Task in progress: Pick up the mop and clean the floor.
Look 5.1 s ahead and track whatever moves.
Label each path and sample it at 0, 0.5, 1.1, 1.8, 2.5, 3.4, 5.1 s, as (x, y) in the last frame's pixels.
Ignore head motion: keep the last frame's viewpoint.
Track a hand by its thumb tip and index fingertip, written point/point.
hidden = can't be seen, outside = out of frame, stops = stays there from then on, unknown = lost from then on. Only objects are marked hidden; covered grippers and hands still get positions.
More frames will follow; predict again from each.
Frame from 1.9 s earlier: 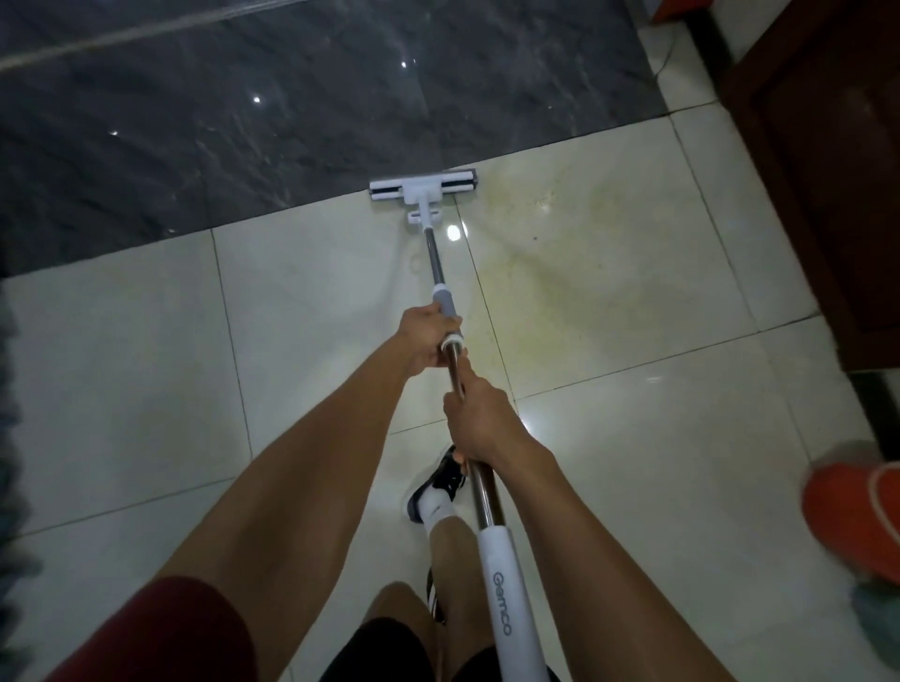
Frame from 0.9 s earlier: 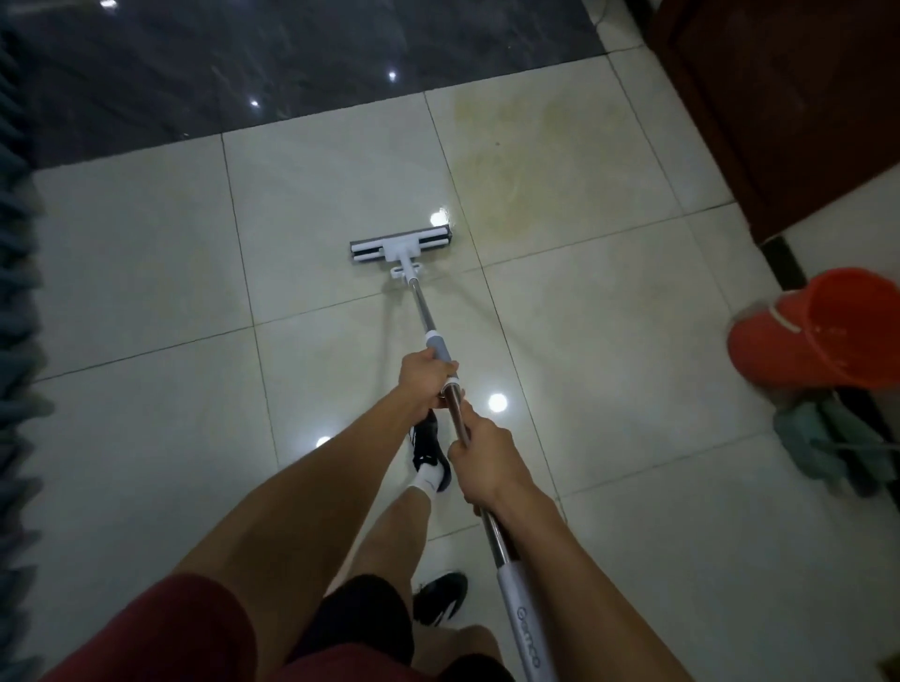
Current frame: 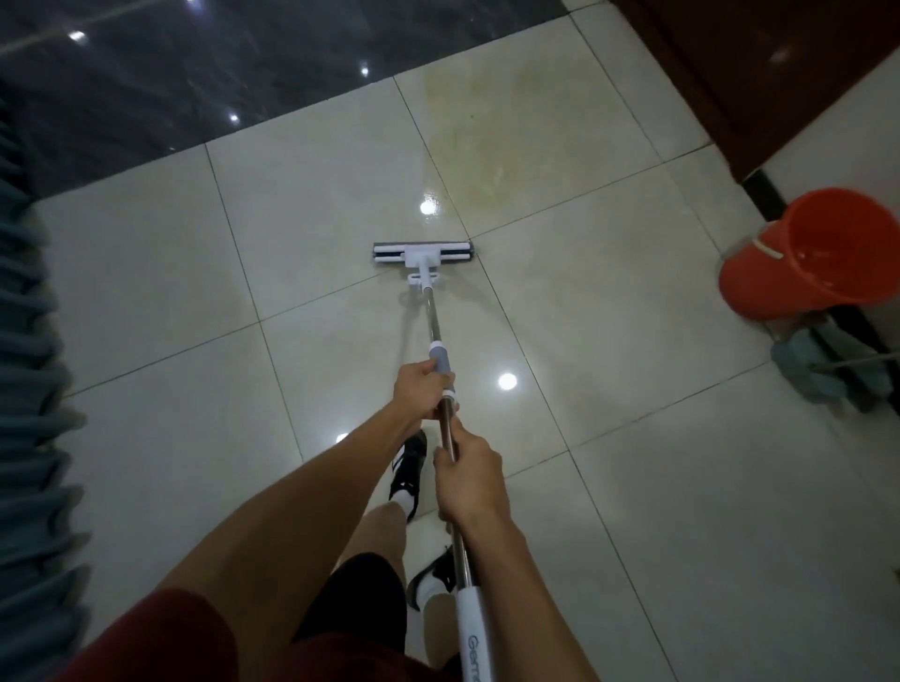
white sponge mop with metal pole: (446, 395) (434, 236) (450, 76) outside outside (484, 224) (478, 217)
left hand: (452, 378)/(449, 375) (443, 232)/(440, 231) (456, 87)/(453, 84) outside (462, 7)/(455, 16) (491, 220)/(481, 213) (487, 216)/(486, 219)
right hand: (443, 444)/(444, 406) (422, 253)/(430, 244) (447, 67)/(451, 63) outside outside (475, 240)/(482, 225) (464, 220)/(465, 224)

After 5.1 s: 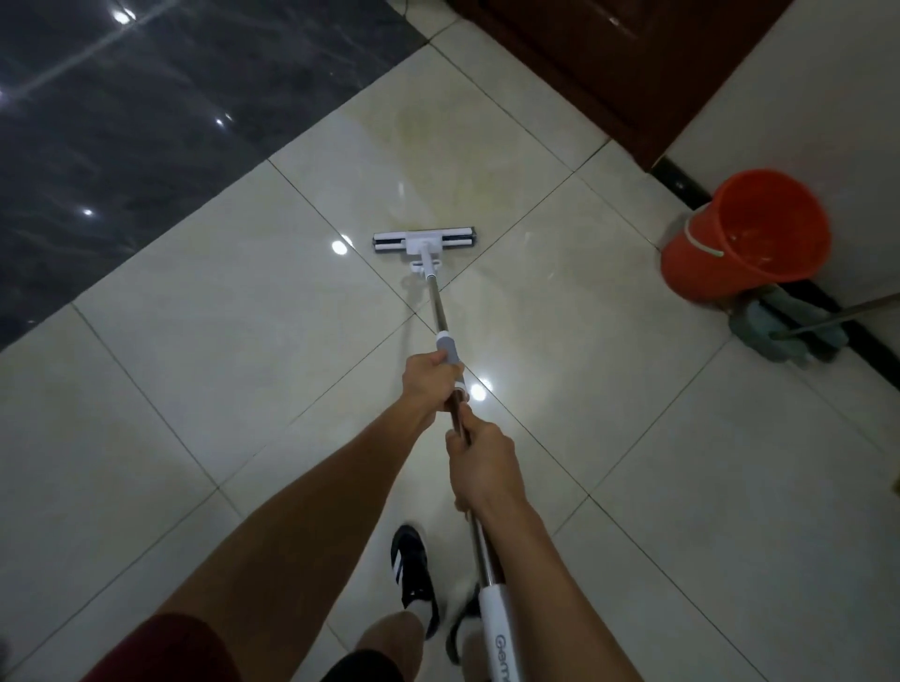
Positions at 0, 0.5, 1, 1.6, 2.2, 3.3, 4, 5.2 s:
white sponge mop with metal pole: (457, 388) (461, 211) (413, 60) outside (464, 136) (475, 388) (526, 642) (511, 267)
left hand: (459, 368)/(456, 365) (457, 206)/(455, 198) (420, 64)/(418, 62) (402, 2)/outside (469, 134)/(467, 131) (480, 369)/(474, 362) (515, 594)/(526, 597) (514, 260)/(512, 263)
right hand: (455, 428)/(453, 420) (464, 219)/(462, 215) (413, 54)/(414, 57) outside (468, 144)/(473, 132) (471, 438)/(486, 406) outside (510, 288)/(513, 294)

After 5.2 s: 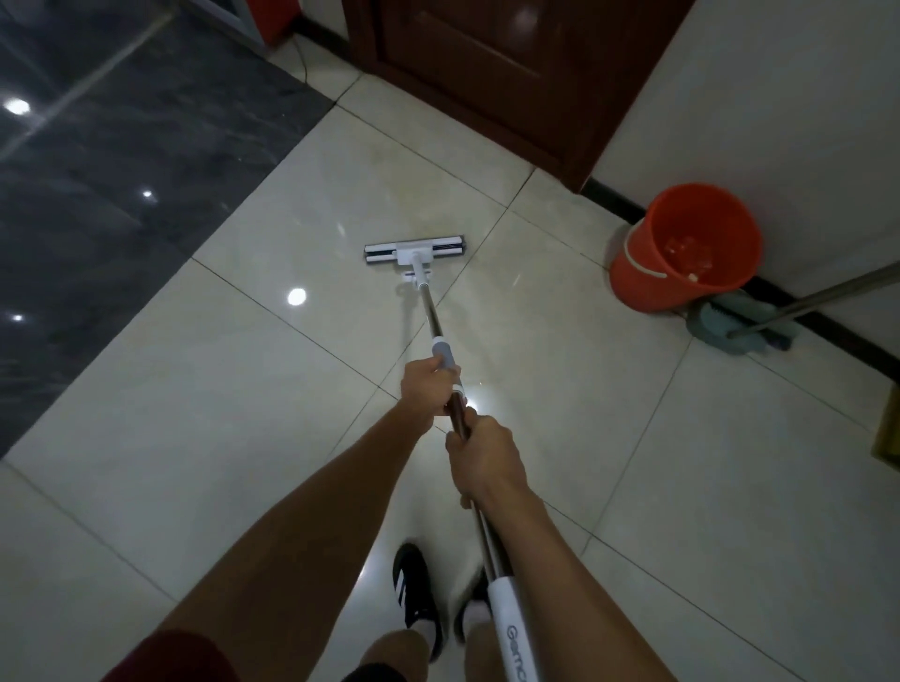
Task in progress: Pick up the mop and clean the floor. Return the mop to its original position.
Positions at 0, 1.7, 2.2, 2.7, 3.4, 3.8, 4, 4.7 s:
white sponge mop with metal pole: (454, 389) (387, 116) (446, 245) (491, 436) outside outside outside (790, 668)
left hand: (457, 370)/(456, 375) (396, 117)/(393, 125) unknown
right hand: (456, 429)/(461, 429) (385, 118)/(391, 124) (451, 271)/(451, 268) (511, 493)/(501, 463) outside outside outside outside

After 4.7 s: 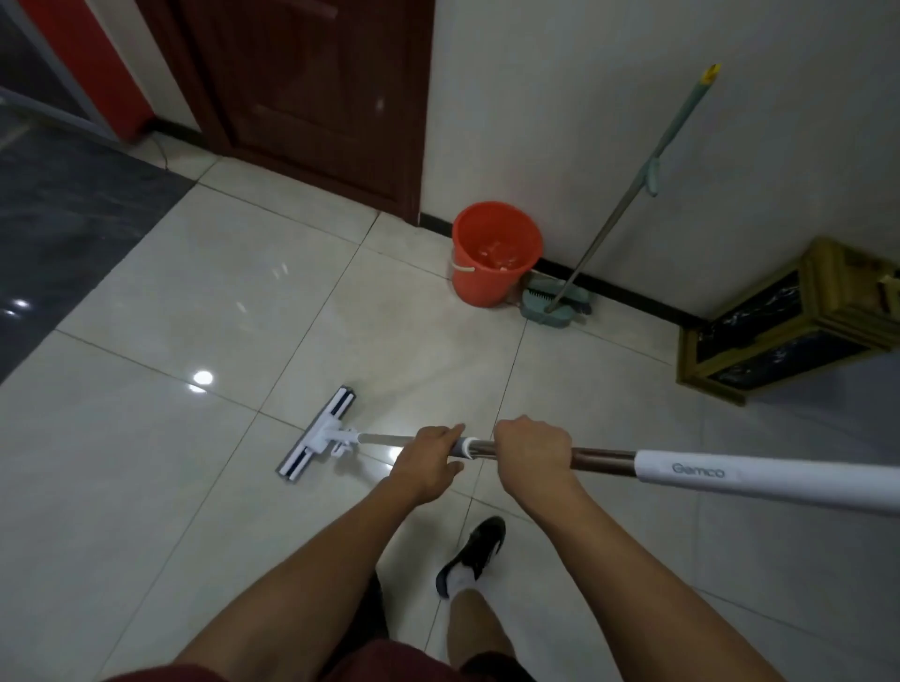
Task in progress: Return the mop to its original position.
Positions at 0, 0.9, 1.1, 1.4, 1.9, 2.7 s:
white sponge mop with metal pole: (468, 449) (446, 236) (424, 199) (409, 148) (427, 38) outside
left hand: (460, 462)/(460, 425) (453, 268)/(448, 260) (431, 233)/(424, 228) (416, 182)/(409, 180) (427, 79)/(416, 78) (448, 36)/(445, 37)
right hand: (514, 456)/(507, 437) (473, 174)/(479, 174) (441, 129)/(445, 127) (412, 69)/(415, 66) outside outside

